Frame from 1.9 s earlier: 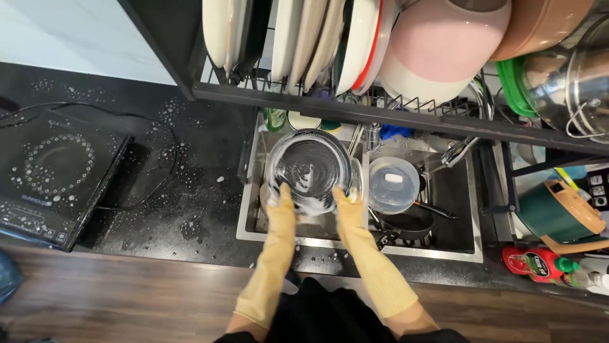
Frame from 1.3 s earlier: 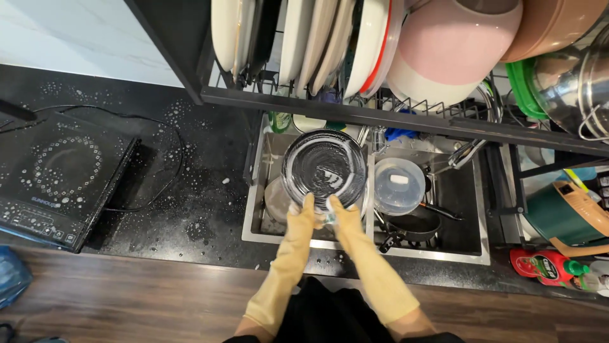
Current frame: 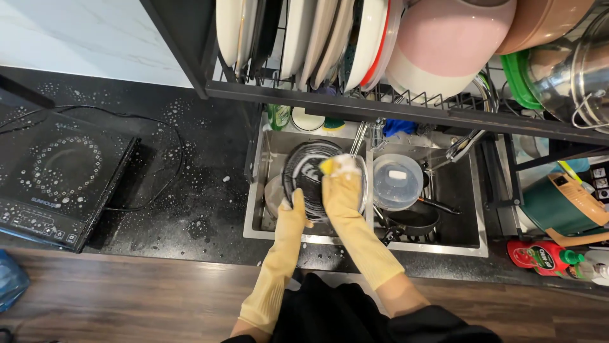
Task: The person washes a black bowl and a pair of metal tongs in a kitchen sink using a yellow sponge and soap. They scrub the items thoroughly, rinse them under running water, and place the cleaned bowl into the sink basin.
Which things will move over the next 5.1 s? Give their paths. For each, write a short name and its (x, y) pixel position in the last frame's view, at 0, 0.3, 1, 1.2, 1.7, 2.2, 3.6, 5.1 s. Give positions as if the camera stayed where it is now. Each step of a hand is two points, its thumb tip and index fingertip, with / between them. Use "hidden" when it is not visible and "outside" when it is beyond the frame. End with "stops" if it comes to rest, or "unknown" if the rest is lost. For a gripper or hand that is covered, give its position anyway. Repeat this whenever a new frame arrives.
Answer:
black ribbed plate: (318, 178) (306, 178) (325, 195) (330, 193) (314, 198) (285, 187) (292, 195) (292, 195)
yellow and green sponge: (335, 166) (313, 188) (310, 197) (315, 176) (328, 177) (384, 213) (431, 219) (449, 204)
small black bowl: hidden hidden hidden hidden hidden hidden (425, 181) (442, 212)
left hand: (295, 204)/(303, 203) (285, 196)/(286, 203) (306, 202)/(302, 217) (314, 205)/(305, 217) (300, 201)/(294, 212) (286, 204)/(278, 204) (428, 197)/(423, 191) (438, 219)/(439, 216)
right hand: (330, 171)/(339, 161) (309, 196)/(310, 174) (319, 199)/(313, 200) (315, 183)/(316, 175) (322, 189)/(328, 181) (384, 211)/(389, 210) (431, 226)/(436, 217) (448, 202)/(453, 203)

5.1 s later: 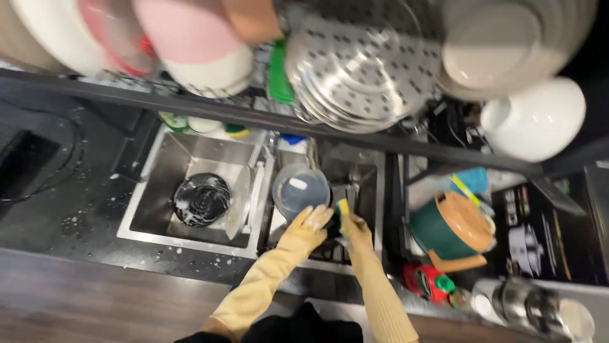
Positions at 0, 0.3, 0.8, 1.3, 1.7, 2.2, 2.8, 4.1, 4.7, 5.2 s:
yellow and green sponge: (343, 213) (310, 200) (259, 185) (261, 204) (286, 201) (290, 199) (259, 179) (311, 186) (306, 193) (310, 193)
small black bowl: (329, 221) (297, 208) (249, 196) (255, 196) (272, 195) (278, 197) (244, 188) (299, 182) (302, 192) (302, 191)
left hand: (324, 229)/(325, 226) (294, 218)/(298, 211) (240, 185)/(249, 176) (247, 184)/(259, 185) (268, 179)/(272, 186) (275, 187)/(274, 195) (240, 199)/(238, 191) (293, 184)/(287, 188) (291, 201)/(291, 194) (295, 195)/(293, 203)
right hand: (340, 212)/(350, 214) (303, 208)/(316, 194) (256, 193)/(266, 181) (260, 216)/(262, 210) (281, 209)/(290, 212) (285, 204)/(291, 204) (255, 184)/(263, 180) (310, 182)/(316, 187) (308, 181)/(320, 186) (305, 190)/(320, 190)

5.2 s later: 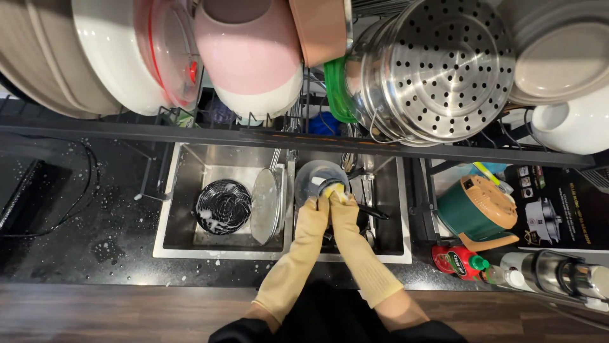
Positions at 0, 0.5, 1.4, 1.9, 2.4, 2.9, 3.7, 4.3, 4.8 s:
small black bowl: (329, 191) (329, 200) (323, 191) (319, 197) (323, 196) (323, 195) (313, 192) (321, 182) (322, 189)
left hand: (324, 197)/(321, 204) (325, 205)/(320, 211) (313, 193)/(325, 193) (296, 218)/(302, 201) (323, 191)/(321, 190) (315, 196)/(311, 191) (311, 194)/(308, 192) (310, 185)/(304, 188) (318, 190)/(309, 193)
right hand: (328, 189)/(342, 187) (328, 199)/(339, 197) (321, 204)/(321, 196) (316, 214)/(321, 211) (334, 200)/(333, 190) (324, 204)/(336, 190) (318, 202)/(329, 184) (324, 186)/(332, 181) (324, 189)/(330, 186)

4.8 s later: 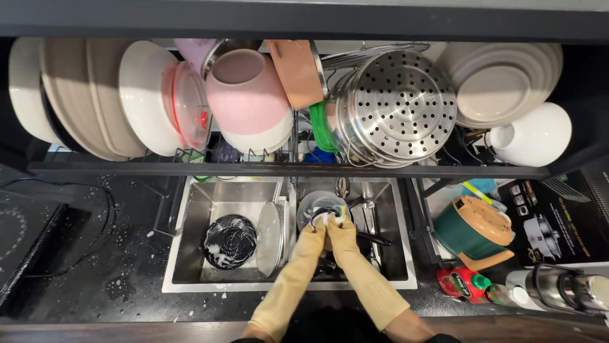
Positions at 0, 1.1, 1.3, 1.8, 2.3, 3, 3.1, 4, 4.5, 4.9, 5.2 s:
yellow and green sponge: (340, 215) (338, 235) (337, 240) (320, 251) (370, 255) (373, 250) (373, 250) (391, 250) (388, 254) (374, 258) (360, 266)
small black bowl: (324, 218) (326, 224) (324, 228) (309, 241) (226, 245) (226, 244) (226, 236) (228, 246) stops
black frying pan: (329, 259) (329, 259) (329, 259) (329, 259) (329, 259) (329, 259) (329, 259) (345, 248) (356, 238) (353, 231) (347, 227)
left hand: (320, 219)/(312, 223) (326, 238)/(338, 245) (310, 243)/(328, 252) (300, 250)/(297, 243) (222, 261)/(214, 256) (233, 230)/(226, 231) (236, 233)/(231, 231) (323, 273)/(317, 264) (331, 263)/(322, 253) (335, 258)/(326, 250) (321, 244)/(315, 243)
right hand: (326, 218)/(332, 215) (339, 221)/(341, 227) (340, 223)/(334, 229) (314, 235)/(317, 242) (362, 252)/(376, 246) (367, 253)/(375, 253) (367, 254)/(372, 255) (383, 249)/(386, 248) (381, 252)/(383, 250) (372, 264)/(377, 259) (363, 263)/(365, 258)

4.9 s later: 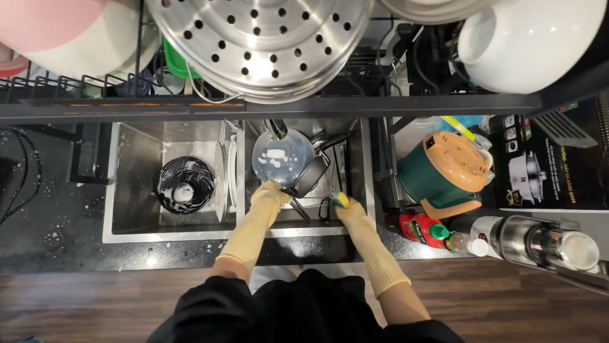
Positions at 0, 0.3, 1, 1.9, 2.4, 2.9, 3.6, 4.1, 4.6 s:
yellow and green sponge: (340, 201) (325, 209) (310, 200) (348, 197) (337, 190) (290, 199) (287, 203) (302, 184) (267, 174)
metal tongs: (335, 181) (335, 181) hidden (329, 199) (313, 196) (279, 195) (261, 180) (261, 175) (277, 171)
black frying pan: (309, 177) (305, 172) (314, 174) (317, 174) (322, 168) (318, 184) stops
left hand: (293, 204)/(286, 196) (279, 189)/(275, 189) (278, 193)/(283, 193) (307, 188)/(304, 182) (309, 194)/(310, 194) (274, 188)/(284, 191) (262, 189)/(263, 190) (265, 195)/(265, 194) (257, 198)/(265, 187)
right hand: (336, 208)/(343, 202) (328, 206)/(331, 201) (301, 193)/(304, 193) (345, 212)/(347, 208) (317, 195)/(320, 191) (268, 204)/(278, 195) (272, 203)/(278, 193) (300, 173)/(308, 172) (291, 179)/(283, 161)

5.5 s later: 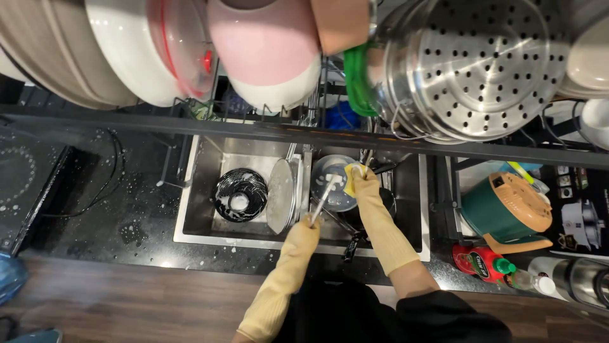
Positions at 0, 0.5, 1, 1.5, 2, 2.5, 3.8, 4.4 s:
yellow and green sponge: (354, 178) (306, 174) (237, 124) (236, 121) (244, 128) (334, 194) (359, 195) (360, 200)
metal tongs: (322, 203) (272, 194) (236, 207) (227, 207) (233, 202) (326, 195) (353, 210) (343, 217)
left hand: (314, 216)/(313, 223) (271, 209)/(276, 218) (242, 221)/(256, 221) (235, 222)/(248, 222) (240, 220)/(252, 219) (314, 213)/(317, 223) (355, 225)/(353, 232) (351, 214)/(341, 225)
right hand: (349, 168)/(360, 169) (303, 172)/(298, 175) (242, 133)/(244, 116) (232, 121)/(236, 102) (252, 134)/(247, 122) (331, 191)/(338, 188) (349, 212)/(359, 197) (362, 188)/(354, 187)

